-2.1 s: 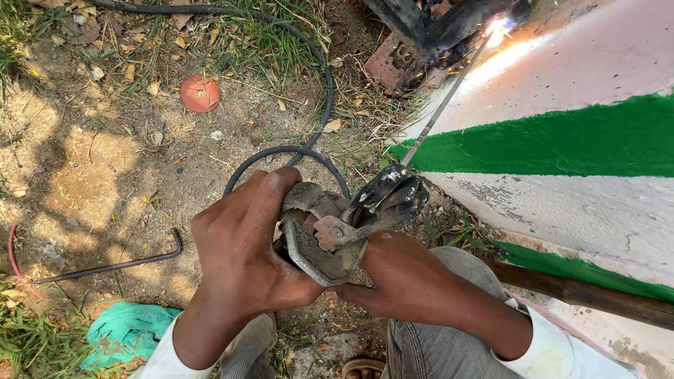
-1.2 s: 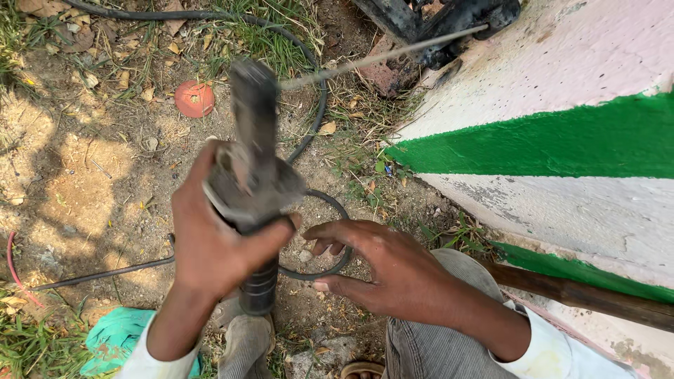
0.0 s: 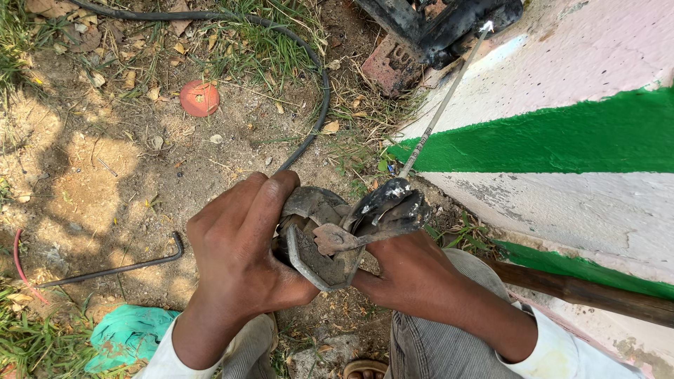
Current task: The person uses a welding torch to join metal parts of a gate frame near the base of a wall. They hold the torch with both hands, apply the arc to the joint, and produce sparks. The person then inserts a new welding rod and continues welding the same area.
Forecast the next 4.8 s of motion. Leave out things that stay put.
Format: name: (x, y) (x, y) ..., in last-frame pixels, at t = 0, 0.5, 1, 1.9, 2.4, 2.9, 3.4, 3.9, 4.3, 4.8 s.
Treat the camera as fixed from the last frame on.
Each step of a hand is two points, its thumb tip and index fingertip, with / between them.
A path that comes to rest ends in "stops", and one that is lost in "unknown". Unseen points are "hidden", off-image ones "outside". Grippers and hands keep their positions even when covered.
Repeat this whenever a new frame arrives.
black welding electrode holder with rod: (333, 234) (340, 249) (346, 268) (344, 256) (344, 255) (346, 256) (344, 262) (350, 257) (353, 254) (356, 251)
left hand: (323, 235)/(294, 181) (332, 243)/(300, 191) (325, 275)/(310, 212) (333, 262)/(302, 197) (342, 258)/(305, 197) (335, 259)/(305, 194) (343, 269)/(306, 194) (346, 265)/(309, 195) (340, 260)/(313, 193) (343, 261)/(318, 192)
right hand: (356, 277)/(364, 261) (344, 278)/(338, 243) (354, 287)/(342, 227) (365, 276)/(345, 233) (364, 277)/(340, 241) (370, 276)/(344, 233) (364, 282)/(347, 215) (359, 277)/(337, 225) (361, 271)/(339, 223) (357, 272)/(341, 221)

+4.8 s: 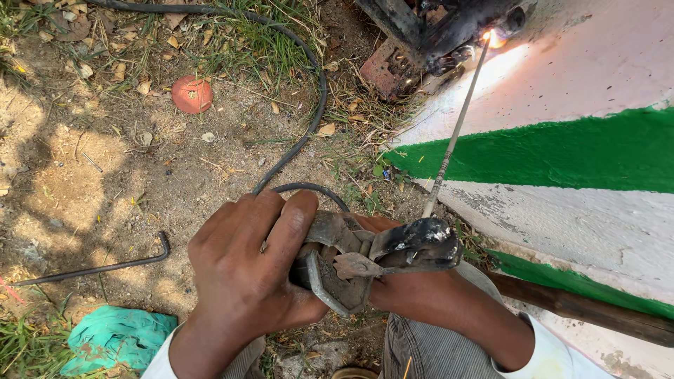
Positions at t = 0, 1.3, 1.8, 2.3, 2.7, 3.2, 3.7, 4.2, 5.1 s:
black welding electrode holder with rod: (348, 259) (348, 260) (348, 259) (354, 259) (359, 258) (360, 253) (361, 254) (360, 251) (363, 249)
left hand: (334, 270)/(310, 199) (351, 265)/(307, 195) (346, 264)/(308, 193) (339, 270)/(314, 192) (346, 266)/(319, 192) (345, 263)/(324, 189) (336, 266)/(326, 194) (339, 264)/(323, 192) (347, 258)/(327, 192)
right hand: (348, 279)/(334, 227) (343, 284)/(330, 231) (355, 276)/(338, 234) (358, 281)/(345, 227) (371, 281)/(352, 222) (371, 283)/(358, 240) (365, 279)/(350, 237) (372, 277)/(357, 228) (372, 273)/(360, 238)

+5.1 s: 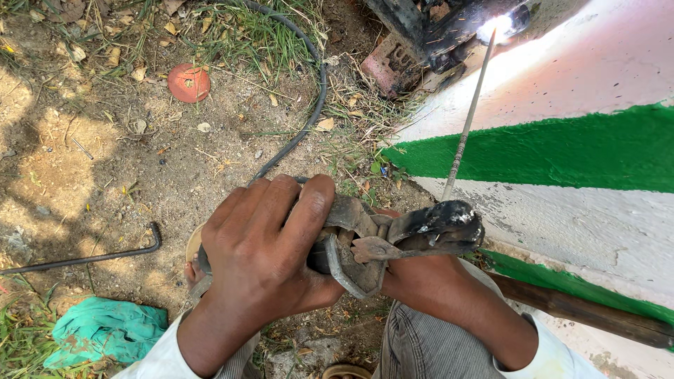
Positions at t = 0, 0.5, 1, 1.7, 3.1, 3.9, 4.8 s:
black welding electrode holder with rod: (360, 244) (366, 243) (369, 245) (372, 239) (353, 226) (353, 224) (361, 225)
left hand: (344, 252)/(327, 183) (343, 253)/(334, 183) (344, 254)/(337, 183) (347, 256)/(339, 181) (352, 234)/(317, 173) (351, 238)/(319, 171) (362, 239)/(325, 175)
right hand: (367, 270)/(356, 234) (370, 269)/(360, 230) (371, 263)/(364, 229) (370, 265)/(365, 219) (386, 259)/(394, 251) (378, 262)/(374, 231) (384, 274)/(379, 252)

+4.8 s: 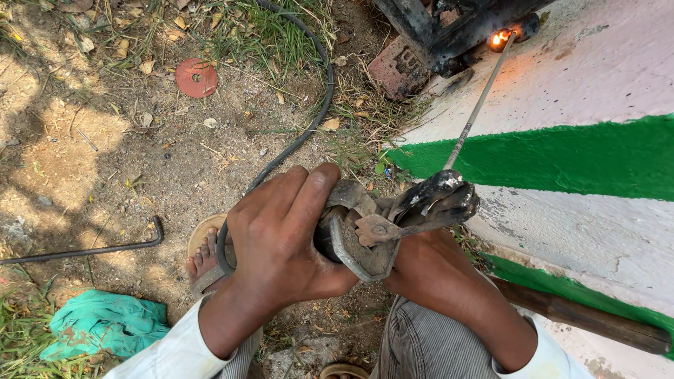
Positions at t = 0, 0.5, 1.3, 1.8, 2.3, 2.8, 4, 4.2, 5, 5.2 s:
black welding electrode holder with rod: (366, 225) (368, 220) (372, 223) (370, 224) (372, 223) (376, 217) (382, 216) stops
left hand: (370, 239)/(336, 174) (362, 236)/(338, 165) (370, 242)/(342, 169) (368, 240)/(339, 168) (371, 232)/(344, 168) (371, 229)/(343, 167) (377, 226)/(350, 159) (383, 229)/(352, 165) (372, 233)/(352, 161) (373, 230)/(352, 160)
right hand: (386, 274)/(381, 252) (384, 269)/(392, 258) (391, 272)/(389, 252) (386, 265)/(375, 234) (383, 271)/(385, 252) (388, 278)/(398, 256) (379, 268)/(381, 247) (381, 268)/(382, 246) (383, 271)/(385, 232) (385, 270)/(387, 235)

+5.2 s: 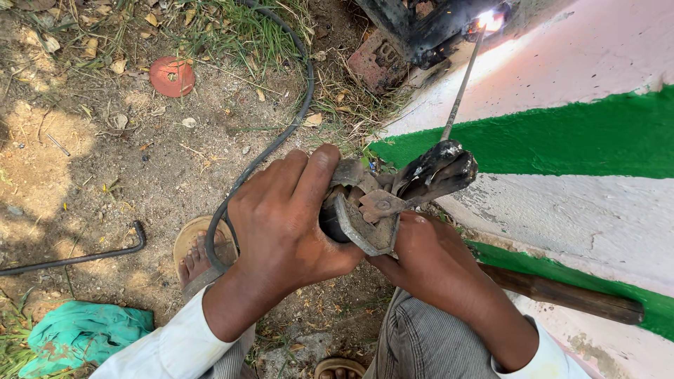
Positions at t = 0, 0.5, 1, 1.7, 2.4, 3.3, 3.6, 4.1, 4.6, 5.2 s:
black welding electrode holder with rod: (370, 204) (372, 202) (372, 202) (370, 201) (377, 199) (380, 195) (382, 194) (385, 195) stops
left hand: (360, 221)/(335, 152) (363, 214)/(337, 152) (365, 213)/(335, 151) (351, 223)/(333, 148) (373, 209)/(342, 144) (370, 208)/(344, 144) (374, 209)/(347, 142) (384, 204)/(348, 136) (379, 208)/(348, 133) (381, 209)/(349, 137)

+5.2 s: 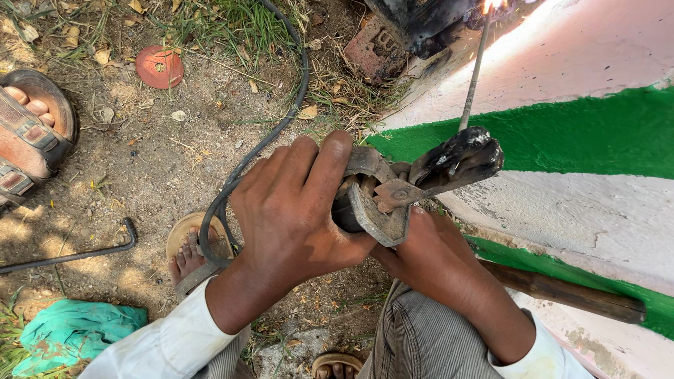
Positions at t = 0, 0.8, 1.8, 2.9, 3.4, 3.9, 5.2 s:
black welding electrode holder with rod: (383, 193) (390, 189) (393, 193) (215, 172) (202, 178) stops
left hand: (377, 207)/(343, 133) (386, 201)/(350, 131) (388, 199)/(358, 131) (244, 156)/(222, 178) (206, 182)/(193, 192) outside outside
right hand: (376, 255)/(370, 220) (377, 249)/(374, 220) (380, 251)/(376, 220) (313, 245)/(313, 204) (322, 227)/(325, 192) (268, 188)/(274, 168) (372, 268)/(358, 248)

